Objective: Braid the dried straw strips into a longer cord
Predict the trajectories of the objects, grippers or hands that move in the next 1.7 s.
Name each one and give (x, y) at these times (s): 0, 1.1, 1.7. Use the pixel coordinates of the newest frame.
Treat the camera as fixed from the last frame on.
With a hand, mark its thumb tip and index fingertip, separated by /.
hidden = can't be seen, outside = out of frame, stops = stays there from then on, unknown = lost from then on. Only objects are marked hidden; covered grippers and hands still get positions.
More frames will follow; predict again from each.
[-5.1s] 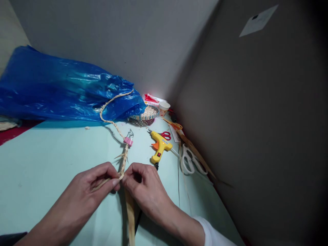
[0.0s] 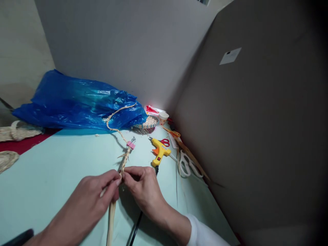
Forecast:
left hand: (122, 181)/(116, 196) (130, 181)/(122, 182) (128, 184)/(119, 190)
right hand: (123, 175)/(124, 189) (127, 186)/(123, 192) (126, 197)/(120, 201)

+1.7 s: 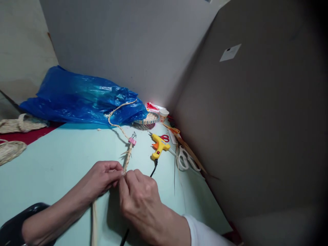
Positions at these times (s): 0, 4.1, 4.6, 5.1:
braided straw cord: (128, 156) hidden (136, 136) (132, 149)
short straw strip: hidden hidden (174, 129) (147, 147)
right hand: (127, 185)/(121, 189) (179, 155)/(176, 159) (178, 142)/(175, 143) (151, 152)/(148, 153)

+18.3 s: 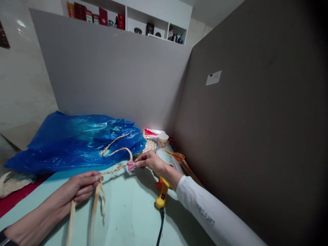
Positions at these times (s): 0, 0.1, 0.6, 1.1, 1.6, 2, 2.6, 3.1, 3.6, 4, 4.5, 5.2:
braided straw cord: (117, 169) (116, 163) (133, 156) (134, 158) (134, 158) (135, 159) (132, 160) (130, 159) (130, 160) (131, 157) (131, 155) (129, 160)
left hand: (102, 176)/(99, 178) (101, 170)/(100, 171) (122, 165)/(121, 168) (123, 167)/(121, 170) (130, 172)/(125, 177) (129, 178)/(125, 182) (128, 173)/(124, 175) (128, 172)/(124, 173) (127, 171)/(125, 173) (129, 175)/(126, 178) (128, 171)/(125, 175) (130, 178)/(123, 186)
right hand: (129, 168)/(134, 166) (128, 168)/(134, 167) (127, 166)/(133, 165) (129, 168)/(133, 165) (133, 171)/(135, 168) (134, 171)/(133, 169) (132, 170)/(134, 167) (135, 168)/(135, 166) (135, 168)/(134, 166) (130, 168)/(132, 166) (132, 165)/(129, 159) (133, 168)/(129, 170)

